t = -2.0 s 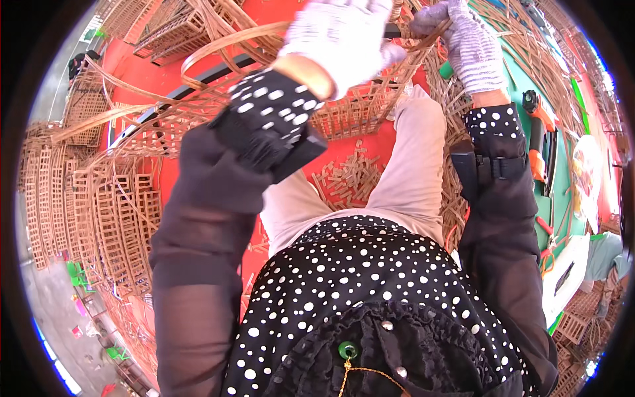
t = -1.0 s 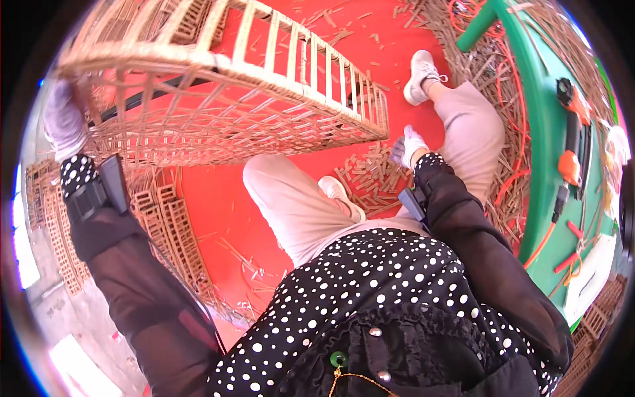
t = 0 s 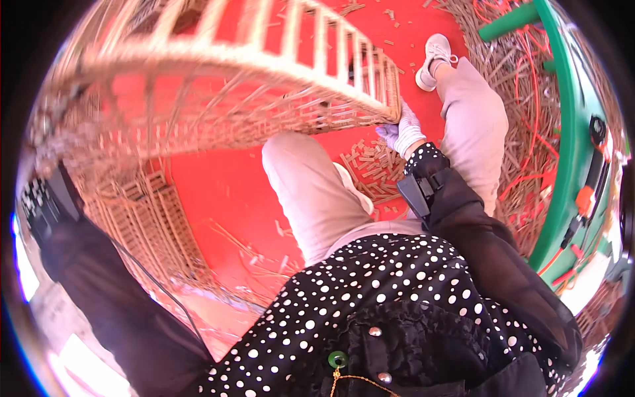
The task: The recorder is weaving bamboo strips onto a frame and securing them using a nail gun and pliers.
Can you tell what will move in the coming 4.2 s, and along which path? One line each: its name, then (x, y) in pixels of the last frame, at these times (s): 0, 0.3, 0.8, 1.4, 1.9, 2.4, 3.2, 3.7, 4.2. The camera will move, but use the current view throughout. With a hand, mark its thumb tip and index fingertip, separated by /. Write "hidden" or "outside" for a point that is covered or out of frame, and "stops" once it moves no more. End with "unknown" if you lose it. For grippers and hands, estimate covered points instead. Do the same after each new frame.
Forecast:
woven bamboo panel on a black metal frame: (213, 84) (195, 97) (189, 111) (172, 117) (160, 126) (161, 120) (189, 82) (195, 83) (217, 73)
right hand: (400, 97)/(385, 102) (383, 98)/(364, 102) (370, 107)/(360, 104) (365, 89)/(356, 87) (364, 80)/(353, 84) (371, 83)/(360, 88) (379, 96)/(369, 101) (386, 87)/(372, 92) (390, 118)/(388, 128)

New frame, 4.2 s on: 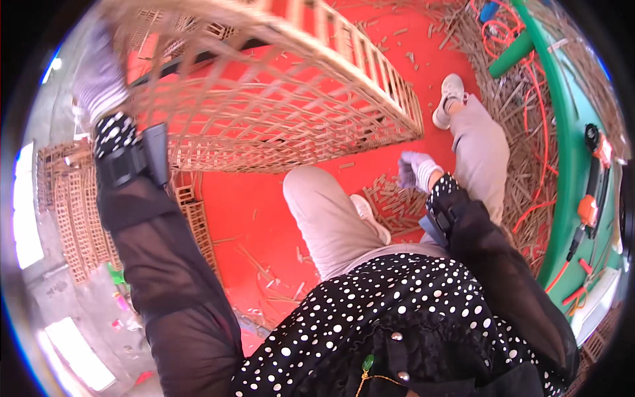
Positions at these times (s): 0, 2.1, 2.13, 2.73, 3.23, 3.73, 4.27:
woven bamboo panel on a black metal frame: (263, 99) (290, 192) (293, 191) (277, 200) (301, 182) (302, 186) (306, 215)
left hand: (116, 33)/(107, 30) (459, 196)/(486, 168) (461, 197)/(490, 170) (448, 125)/(444, 98) (432, 191)/(447, 174) (468, 193)/(456, 156) (509, 235)/(508, 210)
right hand: (405, 151)/(403, 161) (450, 77)/(443, 73) (459, 83)/(448, 70) (475, 191)/(472, 176) (484, 166)/(483, 149) (486, 175)/(481, 155) (473, 198)/(485, 161)

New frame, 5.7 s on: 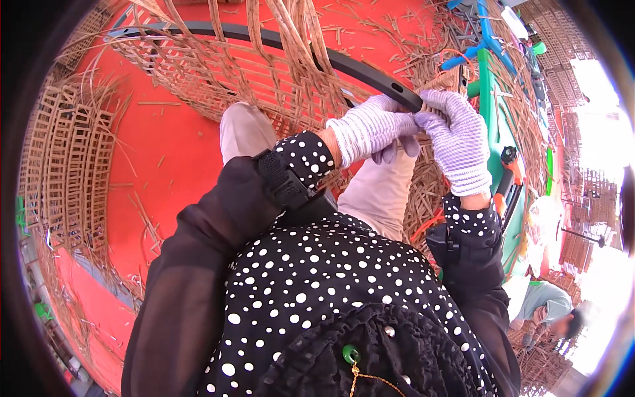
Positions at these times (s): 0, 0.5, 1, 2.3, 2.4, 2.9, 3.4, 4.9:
woven bamboo panel on a black metal frame: (266, 87) (283, 96) (270, 91) (298, 102) (301, 107) (293, 104) (352, 92) (309, 129)
orange and black nail gun: (510, 179) (510, 179) (510, 179) (510, 179) (510, 179) (510, 179) (510, 179) (509, 192)
left hand: (418, 125)/(417, 123) (432, 103)/(409, 83) (427, 66)/(410, 48) (409, 77)/(418, 69) (404, 101)/(420, 73) (404, 101)/(393, 94) (415, 87)/(408, 86) (438, 126)/(416, 115)
right hand: (418, 117)/(424, 101) (411, 126)/(425, 110) (404, 115)/(415, 102) (382, 120)/(411, 119) (385, 120)/(413, 119) (381, 121)/(415, 115) (472, 113)/(492, 102) (490, 240)/(489, 230)

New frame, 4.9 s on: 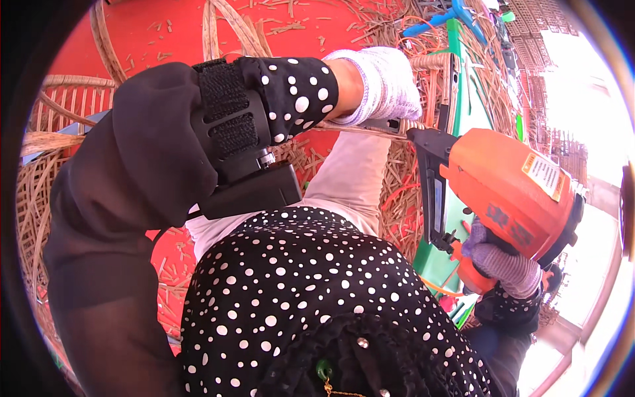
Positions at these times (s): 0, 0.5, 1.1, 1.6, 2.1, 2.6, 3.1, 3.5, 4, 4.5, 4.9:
woven bamboo panel on a black metal frame: (268, 134) (265, 134) (268, 113) (352, 118) (360, 119) (284, 96) (262, 100) (261, 102) (271, 86) (253, 58) (300, 74)
orange and black nail gun: (496, 198) (494, 187) (509, 178) (493, 149) stops
red-handled pliers: (471, 236) (471, 236) (471, 236) (471, 236) (471, 229) (488, 200) (462, 115) (456, 116) (479, 211) (474, 224) (474, 224)
left hand: (418, 120)/(390, 105) (414, 121)/(389, 106) (411, 101)/(389, 99) (356, 123)/(397, 111) (368, 108)/(407, 103) (405, 95)/(415, 91) (422, 73)/(416, 74) (421, 67)/(414, 69) (359, 60)/(374, 40) (281, 33)/(278, 14) (440, 69)/(442, 50)
right hand: (475, 241)/(472, 228) (483, 229)/(483, 221) (508, 181)/(504, 181) (493, 173)/(495, 169) (465, 218)/(462, 231) (477, 191)/(490, 174) (432, 133)/(440, 75) (428, 135)/(432, 82) (465, 202)/(484, 200) (437, 85)/(459, 66) (429, 68)/(438, 51)

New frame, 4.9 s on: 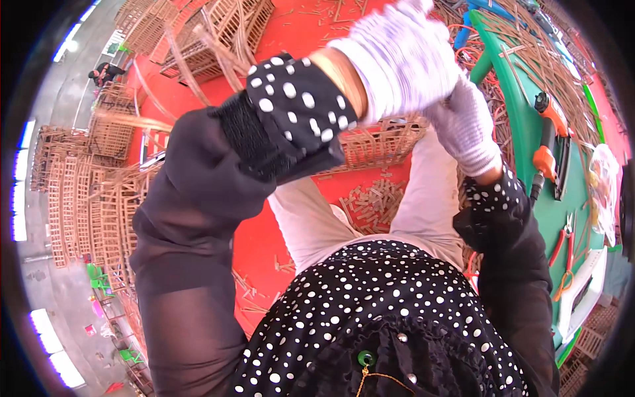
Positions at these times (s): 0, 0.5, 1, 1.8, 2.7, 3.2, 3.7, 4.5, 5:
woven bamboo panel on a black metal frame: (317, 134) (294, 139) (297, 163) (281, 159) (292, 162) (315, 148) (309, 148) (340, 95) (343, 87)
long bamboo strip: hidden (429, 104) (414, 139) (383, 164) (407, 80) (409, 105) (410, 144) (443, 71) (445, 56)
left hand: (428, 82)/(421, 64) (414, 109)/(388, 82) (424, 145)/(391, 122) (407, 156)/(379, 122) (402, 156)/(404, 124) (391, 127)/(396, 105) (399, 135)/(395, 110) (412, 53)/(384, 46) (397, 39)/(386, 24)
right hand: (414, 87)/(417, 67) (486, 63)/(487, 77) (458, 56)/(435, 64) (410, 45)/(382, 61) (400, 37)/(400, 48) (395, 145)/(403, 124) (422, 152)/(423, 179) (556, 169)/(568, 166) (537, 143)/(563, 141)

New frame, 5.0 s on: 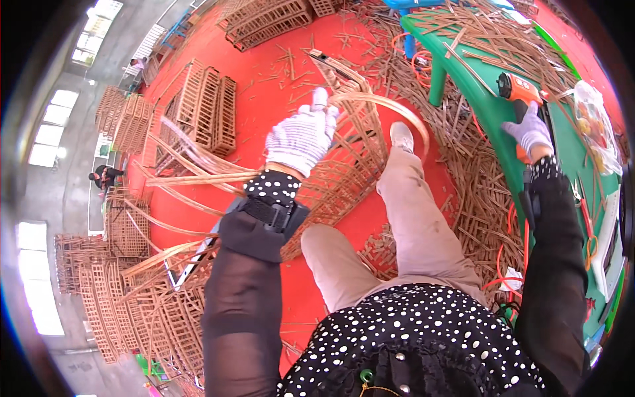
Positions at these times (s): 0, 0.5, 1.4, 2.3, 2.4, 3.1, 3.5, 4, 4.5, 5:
woven bamboo panel on a black metal frame: (303, 184) (294, 182) (288, 182) (292, 182) (292, 183) (307, 191) (322, 192) (304, 190) (293, 183) (287, 186)
orange and black nail gun: (526, 111) (515, 108) (378, 169) (387, 157) (388, 155) (541, 142) stops
red-handled pliers: (581, 206) (581, 206) (581, 206) (581, 206) (581, 206) (581, 206) (574, 205) (542, 131) (353, 98) (347, 101)
long bamboo strip: (382, 101) (348, 42) (320, 43) (326, 40) (326, 39) (308, 40) (376, 169) (255, 139) (278, 52) (323, 174)
left hand: (329, 113)/(314, 97) (316, 101)/(317, 107) (318, 97)/(317, 122) (320, 95)/(320, 117) (319, 95)/(321, 116) (294, 99)/(305, 107) (329, 126)/(331, 110) (316, 98)/(323, 96) (304, 88)/(312, 88) (296, 88)/(304, 87)
right hand: (510, 125)/(535, 104) (512, 143)/(508, 124) (410, 181)/(383, 169) (388, 191)/(381, 172) (391, 186)/(383, 168) (523, 147)/(539, 136) (566, 221)/(586, 207) (545, 139)/(550, 112) (374, 116)/(362, 68) (366, 108)/(361, 77)

